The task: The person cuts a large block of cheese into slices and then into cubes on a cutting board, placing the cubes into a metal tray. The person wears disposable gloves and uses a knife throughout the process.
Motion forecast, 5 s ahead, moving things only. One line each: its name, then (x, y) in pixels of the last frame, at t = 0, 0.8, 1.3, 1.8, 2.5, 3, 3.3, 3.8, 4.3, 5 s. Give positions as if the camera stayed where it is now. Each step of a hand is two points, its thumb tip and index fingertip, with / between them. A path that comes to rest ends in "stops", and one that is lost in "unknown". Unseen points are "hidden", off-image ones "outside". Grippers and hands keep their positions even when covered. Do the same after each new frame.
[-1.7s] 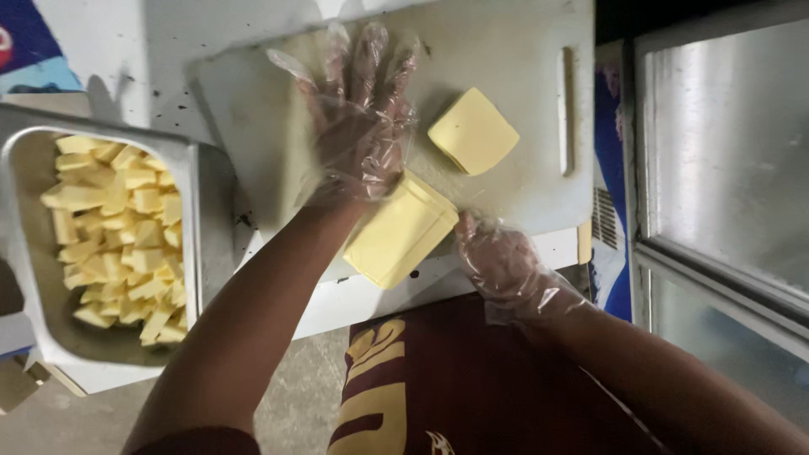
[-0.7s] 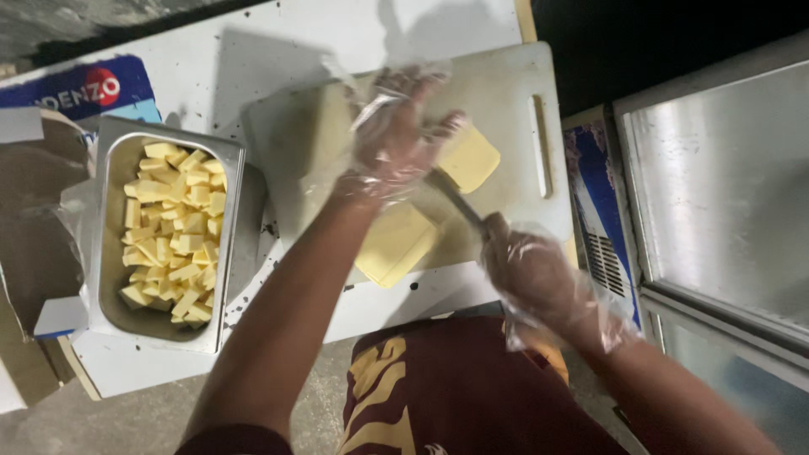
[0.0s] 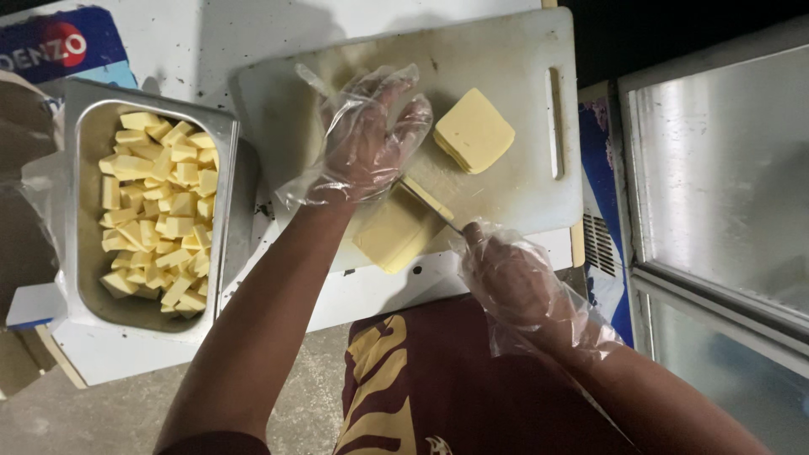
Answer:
kitchen knife: (432, 209) (436, 215) (436, 176) (469, 169) (424, 213) (423, 218) (432, 220) (420, 205) (476, 169) (418, 226)
cheese slice: hidden hidden (451, 169) (487, 144) (471, 128) (471, 128) (471, 128) (471, 128) hidden hidden
cheese slice: hidden hidden hidden hidden hidden hidden hidden (424, 193) (483, 139) (480, 136)
left hand: (420, 112)/(411, 84) (400, 110)/(396, 63) (445, 156)/(421, 77) (491, 128)/(466, 47) (410, 124)/(390, 74) (401, 126)/(395, 82) (392, 130)/(383, 82) (409, 147)/(402, 105) (481, 133)/(451, 79) (399, 143)/(376, 104)
right hand: (471, 250)/(474, 220) (477, 246)/(473, 232) (481, 220)/(479, 211) (503, 224)/(500, 191) (471, 261)/(474, 246) (468, 263)/(464, 249) (468, 261)/(461, 238) (466, 228)/(474, 220) (500, 196)/(502, 184) (469, 278)/(465, 237)

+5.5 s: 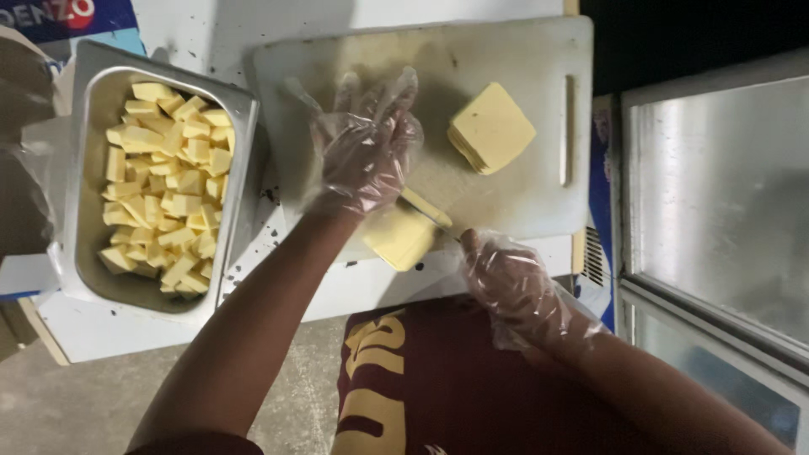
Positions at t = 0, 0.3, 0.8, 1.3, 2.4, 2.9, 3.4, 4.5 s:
kitchen knife: (426, 216) (429, 226) (424, 215) (496, 157) (420, 231) stops
cheese slice: hidden hidden (429, 199) (505, 124) (496, 133) (496, 133) (496, 133) hidden
cheese slice: hidden hidden hidden hidden hidden hidden (424, 217) (495, 124)
left hand: (400, 138)/(402, 95) (405, 132)/(409, 87) (421, 143)/(402, 95) (519, 121)/(494, 53) (401, 143)/(393, 102) (391, 131)/(390, 87) (414, 150)/(404, 92) (385, 141)/(368, 93)
right hand: (483, 249)/(480, 234) (486, 245)/(477, 245) (493, 224)/(479, 194) (513, 168)/(517, 178) (464, 274)/(464, 250) (474, 268)/(466, 253) (465, 252)/(466, 231) (474, 275)/(465, 242)

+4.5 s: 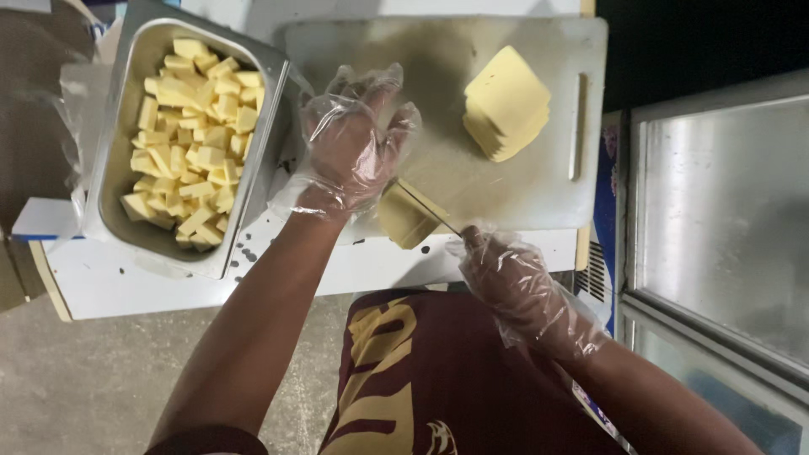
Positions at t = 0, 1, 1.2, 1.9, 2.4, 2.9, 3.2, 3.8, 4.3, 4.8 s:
kitchen knife: (427, 209) (430, 217) (435, 205) (419, 230) (421, 232) (423, 235) (430, 237) (425, 223) (462, 197) (422, 232)
cheese slice: hidden hidden (445, 160) (437, 180) (437, 180) (437, 180) (437, 180) (437, 180) hidden hidden
cheese slice: hidden hidden hidden hidden hidden hidden hidden (427, 207) (460, 173) (444, 169)
left hand: (408, 114)/(397, 66) (360, 136)/(347, 74) (404, 124)/(395, 81) (342, 127)/(368, 100) (334, 128)/(362, 95) (396, 144)/(392, 96) (391, 141)/(388, 99) (389, 167)/(385, 149) (437, 185)/(431, 187) (390, 151)/(377, 109)
right hand: (478, 259)/(472, 225) (490, 252)/(471, 222) (488, 218)/(479, 209) (475, 270)/(474, 266) (474, 266)/(469, 242) (467, 250)/(472, 232) (467, 243)/(470, 247) (459, 226)/(457, 228) (469, 214)/(480, 210) (484, 272)/(473, 261)

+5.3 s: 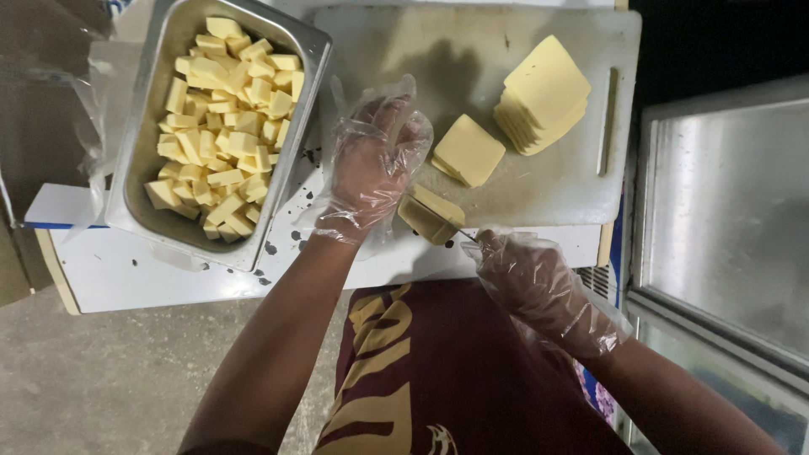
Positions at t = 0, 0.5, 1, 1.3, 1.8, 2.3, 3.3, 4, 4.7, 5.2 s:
cheese slice: hidden hidden hidden hidden (433, 213) (441, 188) (467, 148) stops
left hand: (417, 140)/(406, 93) (414, 139)/(412, 90) (407, 138)/(400, 100) (409, 134)/(400, 100) (403, 151)/(386, 109) (431, 207)/(418, 164) (325, 165)/(347, 146) (367, 115)/(373, 96) (362, 126)/(370, 100) (391, 144)/(385, 101)
right hand: (491, 256)/(491, 245) (495, 252)/(478, 227) (476, 240)/(479, 243) (481, 235)/(480, 228) (477, 239)/(467, 227) (472, 225)/(464, 217) (493, 269)/(494, 254) (480, 269)/(484, 240) (481, 265)/(481, 242) (482, 262)/(474, 236)

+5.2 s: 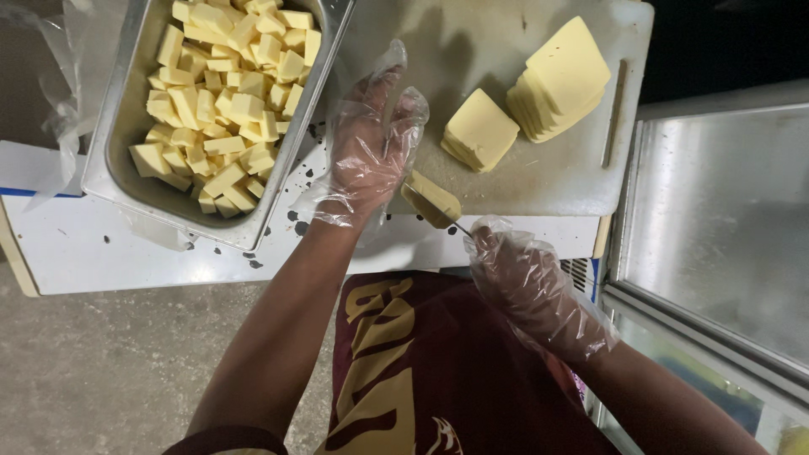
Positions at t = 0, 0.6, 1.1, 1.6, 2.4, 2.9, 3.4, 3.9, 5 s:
kitchen knife: (439, 209) (438, 203) (434, 209) (439, 210) (446, 116) (488, 166) (472, 160) (429, 192) (415, 175)
block of cheese: (431, 200) (431, 200) (431, 200) (431, 200) (412, 234) (401, 254) (431, 216) (406, 183) (423, 183)
cheese slice: hidden hidden hidden (434, 191) (476, 112) (488, 128) stops
left hand: (400, 118)/(398, 68) (374, 103)/(390, 79) (390, 122)/(355, 72) (331, 107)/(376, 82) (451, 193)/(449, 158) (417, 247)/(412, 216) (401, 226)/(401, 189) (427, 217)/(403, 151) (426, 200)/(403, 161)
right hand: (490, 246)/(485, 220) (483, 244)/(479, 214) (475, 233)/(475, 208) (483, 216)/(470, 191) (485, 180)/(480, 164) (532, 219)/(540, 187) (507, 222)/(510, 221) (476, 250)/(470, 241) (466, 236)/(469, 237)

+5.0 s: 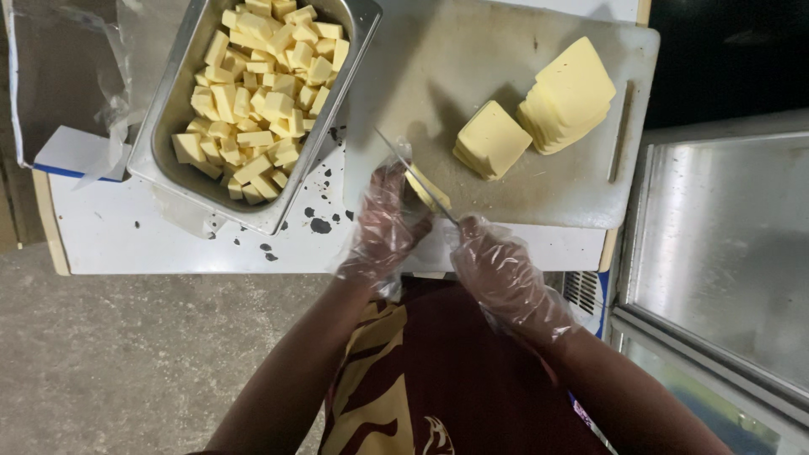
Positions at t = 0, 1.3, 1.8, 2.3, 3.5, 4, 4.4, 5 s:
kitchen knife: (420, 182) (417, 212) (422, 214) (428, 209) (468, 182) (518, 207) (526, 238) (517, 234)
block of cheese: (427, 191) (420, 206) (420, 206) (421, 201) (460, 143) (486, 162) (448, 162) (429, 150)
left hand: (428, 206)/(409, 169) (343, 118)/(359, 105) (381, 120)/(378, 103) (337, 107)/(371, 81) (466, 138)/(446, 115) (515, 127)/(458, 103) (449, 180)/(458, 126) (410, 167)/(452, 94)
right hand: (465, 242)/(468, 243) (446, 247)/(451, 229) (447, 246)/(450, 221) (455, 236)/(456, 216) (476, 200)/(468, 199) (551, 246)/(539, 249) (560, 297)/(554, 276) (538, 307)/(536, 294)

